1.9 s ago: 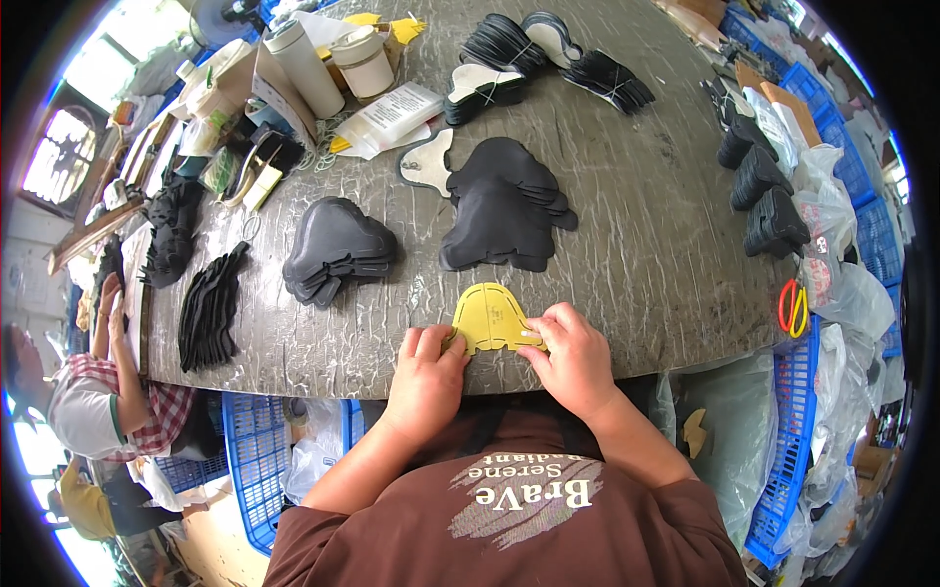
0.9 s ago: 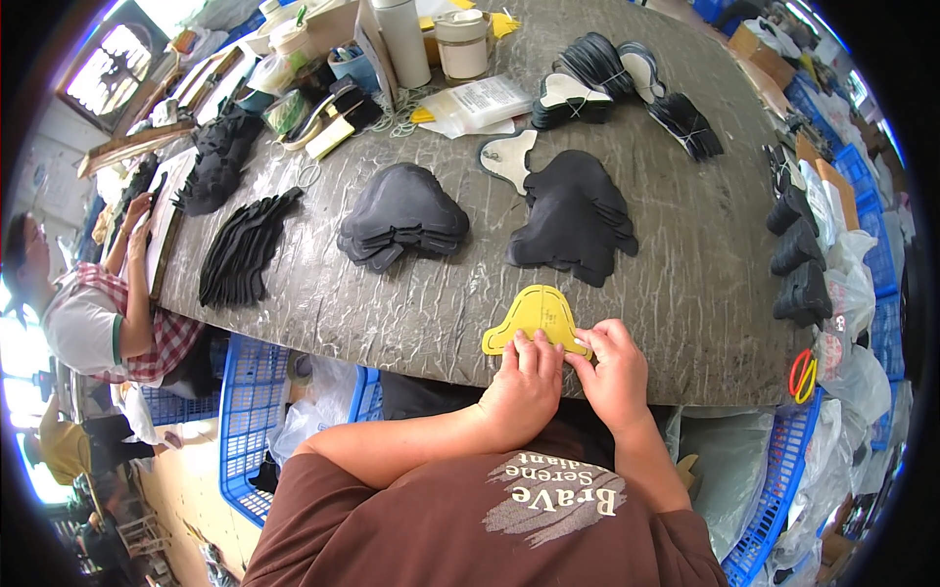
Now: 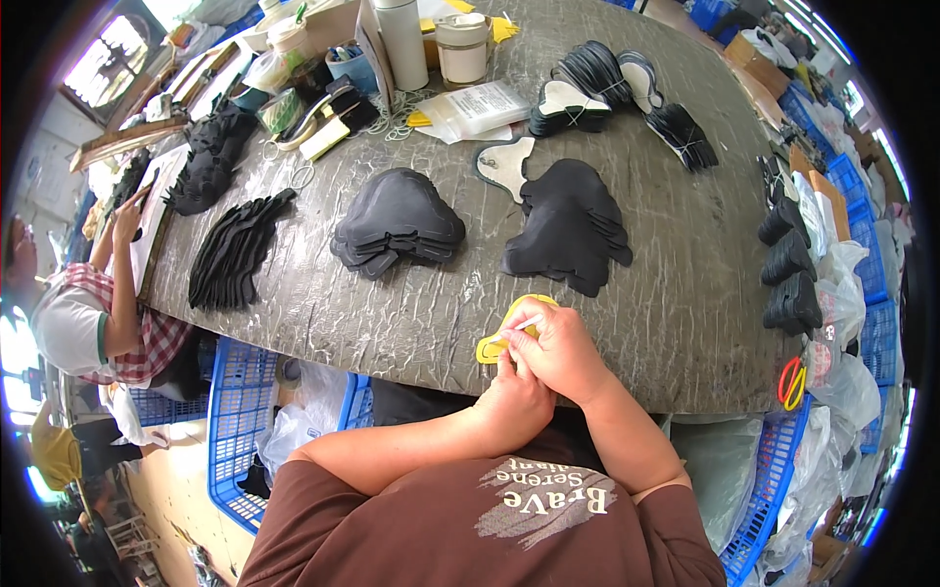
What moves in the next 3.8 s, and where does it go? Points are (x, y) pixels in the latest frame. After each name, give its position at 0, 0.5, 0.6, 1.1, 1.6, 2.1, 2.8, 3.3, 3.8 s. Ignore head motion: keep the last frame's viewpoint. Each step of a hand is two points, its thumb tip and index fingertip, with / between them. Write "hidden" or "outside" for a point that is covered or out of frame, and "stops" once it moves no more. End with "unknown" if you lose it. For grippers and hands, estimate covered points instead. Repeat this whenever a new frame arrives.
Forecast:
white marking pen: (521, 326) (532, 309) (534, 308) (549, 289) (560, 286) (568, 288) (585, 328) (607, 363) (598, 376)
left hand: (532, 400)/(535, 372) (534, 394)/(538, 360) (535, 392)/(539, 356) (535, 391)/(544, 353) (534, 391)/(544, 354) (533, 390)/(543, 353) (530, 392)/(541, 353) (528, 388)/(540, 354) (538, 382)/(531, 357)
right hand: (507, 333)/(512, 333) (520, 312)/(529, 310) (521, 309)/(531, 307) (533, 291)/(544, 289) (549, 282)/(559, 283) (555, 287)/(567, 287) (577, 326)/(585, 328) (597, 356)/(601, 362) (585, 372)/(595, 376)

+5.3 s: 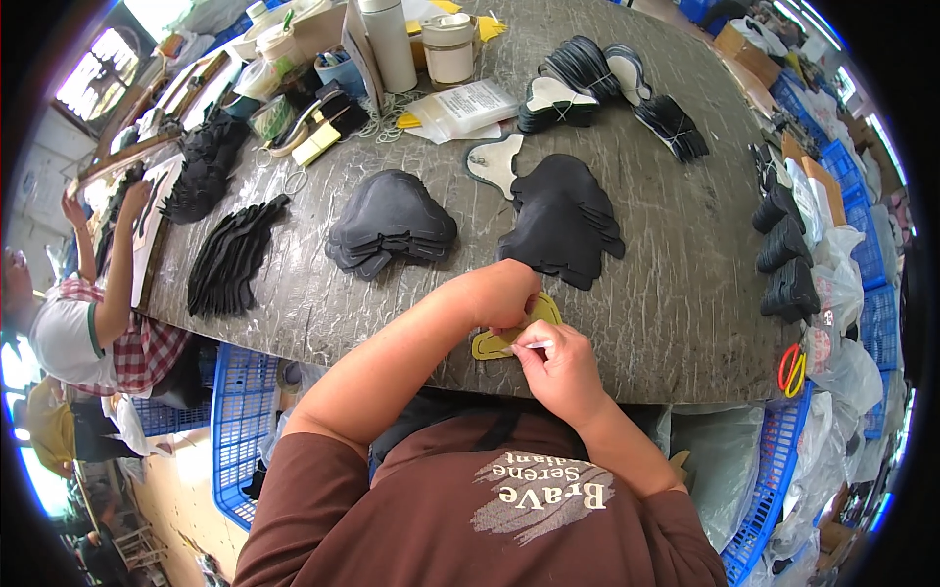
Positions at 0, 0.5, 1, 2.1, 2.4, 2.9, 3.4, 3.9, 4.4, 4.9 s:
yellow pattern template: (520, 326) (521, 328) (522, 329) (529, 330) (526, 327) (363, 175) (506, 320) (512, 299) (523, 262) (521, 258)
white marking pen: (532, 346) (559, 337) (561, 342) (596, 354) (603, 284) (582, 255) (578, 321) (569, 321) (588, 293) (592, 286)
black leather piece: (552, 239) (552, 239) (552, 239) (552, 239) (552, 239) (544, 246) (552, 304) (545, 293) (548, 291) (549, 283)
left hand: (516, 329)/(516, 318) (515, 326)/(514, 320) (515, 328)/(514, 319) (514, 323)/(515, 300) (512, 316)/(513, 280) (343, 166)/(343, 162) (503, 297)/(500, 276) (498, 309)/(488, 274) (508, 259)/(503, 240) (503, 257)/(501, 231)
right hand: (514, 348)/(525, 348) (541, 337)/(549, 339) (541, 343)/(554, 344) (585, 350)/(593, 353) (595, 288)/(599, 278) (574, 275)/(583, 261) (565, 347)/(574, 325) (563, 327)/(574, 323) (567, 296)/(574, 280) (561, 291)/(567, 270)

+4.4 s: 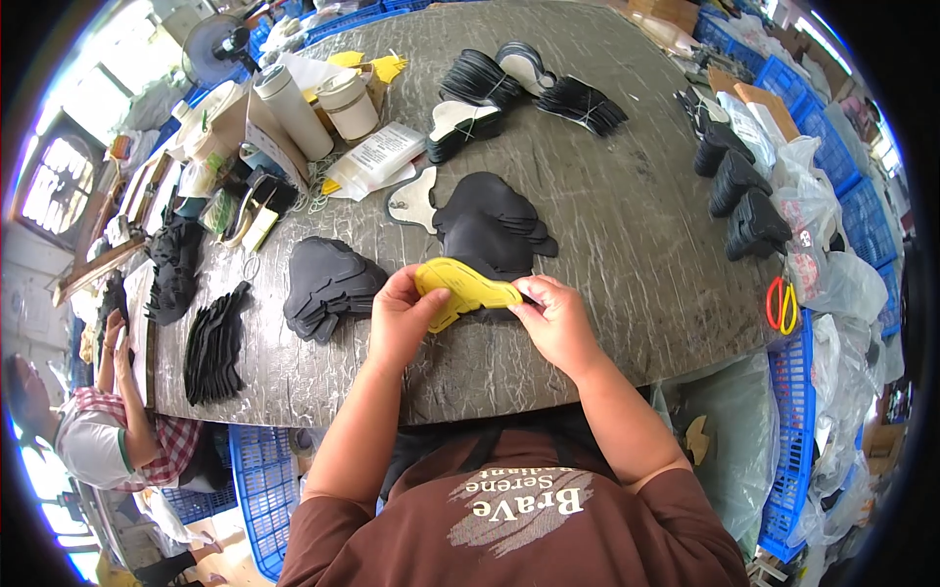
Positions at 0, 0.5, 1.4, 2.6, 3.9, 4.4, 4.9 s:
yellow pattern template: (458, 289) (455, 286) (486, 347) (494, 333) (507, 332) (494, 330) (495, 331)
white marking pen: (529, 299) (533, 291) hidden (537, 348) (556, 326) (483, 341) (485, 334)
black leather piece: (488, 310) (487, 302) (505, 330) hidden hidden hidden hidden
left hand: (444, 290)/(436, 274) (438, 290)/(428, 268) (466, 353)/(446, 317) (515, 402)/(502, 360) (542, 418)/(522, 362) (543, 417)/(522, 370) (545, 416)/(524, 370)
right hand: (509, 308)/(511, 292) (504, 305)/(503, 284) (518, 376)/(527, 333) (529, 365)/(536, 341) (542, 332)/(546, 325) (473, 345)/(476, 344) (480, 336)/(481, 333)

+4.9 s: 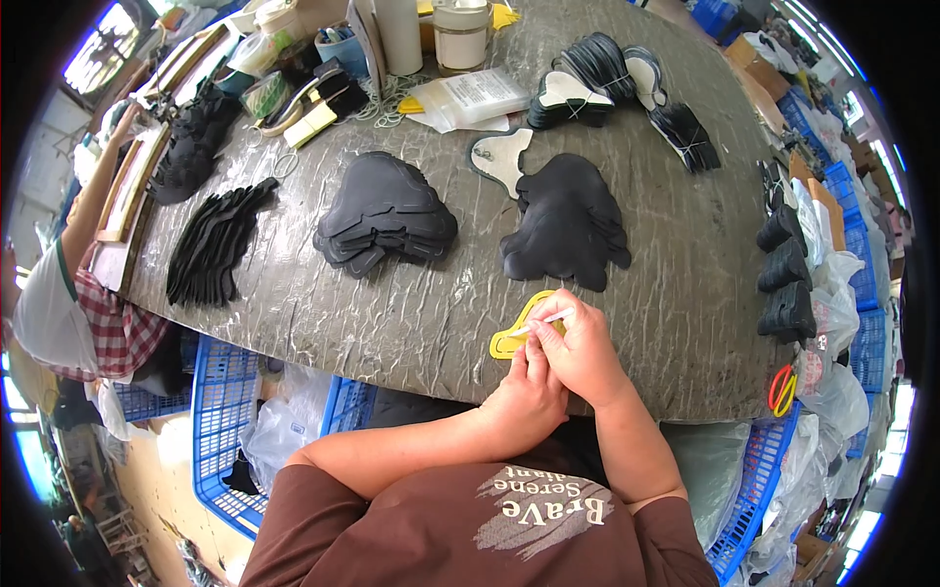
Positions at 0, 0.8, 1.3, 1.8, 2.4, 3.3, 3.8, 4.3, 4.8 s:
white marking pen: (540, 323) (604, 312) (592, 348) (590, 350) (551, 321) (547, 309) (570, 284) (581, 287) (591, 295)
right hand: (533, 323)/(538, 321) (593, 331)/(601, 312) (578, 372)/(591, 350) (578, 372)/(589, 347) (544, 321)/(547, 319) (537, 309)/(547, 308) (561, 282)/(569, 281) (574, 282)/(582, 282) (587, 291)/(594, 292)

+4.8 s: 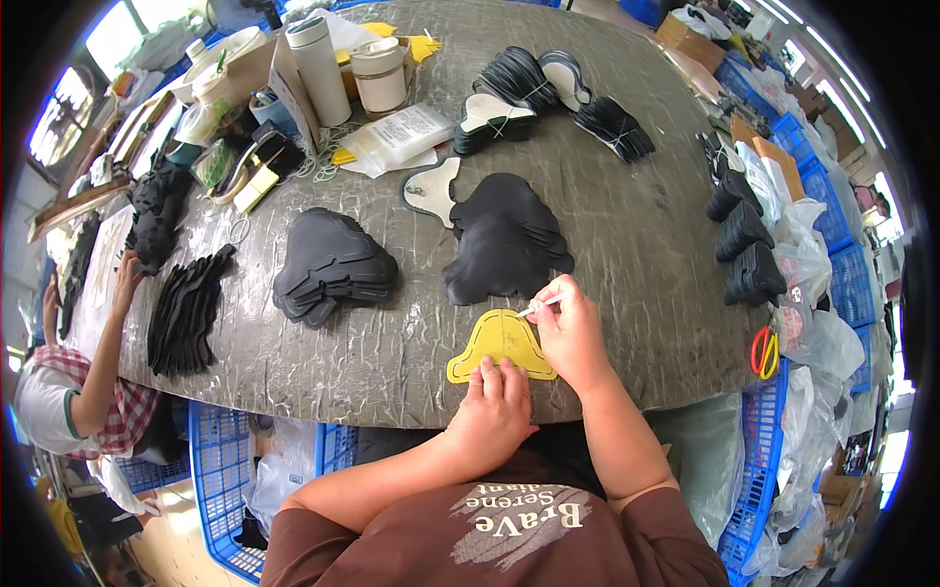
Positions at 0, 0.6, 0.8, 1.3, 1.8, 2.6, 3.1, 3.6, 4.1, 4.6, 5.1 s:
yellow pattern template: (501, 343) (501, 344) (499, 344) (500, 344) (501, 348) (499, 346) (499, 348) (501, 348) (508, 347) (486, 327) (429, 325)
white marking pen: (540, 305) (567, 357) (577, 367) (574, 387) (518, 380) (506, 368) (537, 355) (539, 360) (572, 364) (549, 271) (526, 352)
black leather piece: hidden hidden hidden hidden hidden hidden hidden hidden hidden (495, 343) (388, 254)
black leather piece: (496, 263) (496, 263) (496, 263) (496, 263) (496, 263) (496, 263) (496, 263) (496, 263) (496, 263) (509, 257) (488, 355)
right hand: (535, 302)/(542, 301) (556, 353)/(563, 353) (564, 365)/(572, 366) (564, 384)/(573, 385) (504, 380)/(516, 377) (488, 373)/(501, 373) (524, 355)/(531, 356) (526, 360)/(538, 360) (564, 362)/(571, 364) (537, 293)/(550, 275) (512, 381)/(524, 353)

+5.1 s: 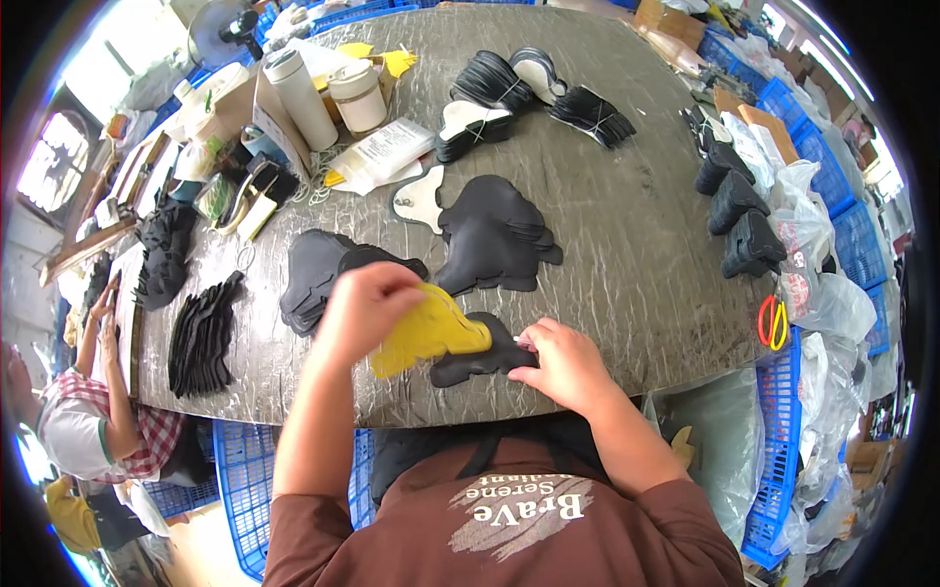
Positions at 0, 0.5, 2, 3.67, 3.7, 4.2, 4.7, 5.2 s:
yellow pattern template: (426, 329) (488, 346) (481, 343) (469, 349) (469, 348) (472, 346) (482, 344) hidden
white marking pen: (526, 346) (529, 358) hidden (471, 349) (471, 348) (475, 327) (488, 301) (501, 296)
black leather piece: (379, 266) (386, 305) stops
left hand: (412, 294)/(409, 286) (464, 378)/(457, 352) (524, 425)/(504, 367) (528, 428)/(502, 378) (529, 428)/(503, 378) (529, 422)/(499, 372) (529, 421)/(507, 366) unknown
right hand: (514, 376)/(524, 347) (518, 382)/(526, 359) (526, 376)/(530, 352) (462, 352)/(465, 350) (461, 354)/(464, 351) (463, 334)/(471, 330) (473, 306)/(482, 305) (490, 297)/(497, 298)

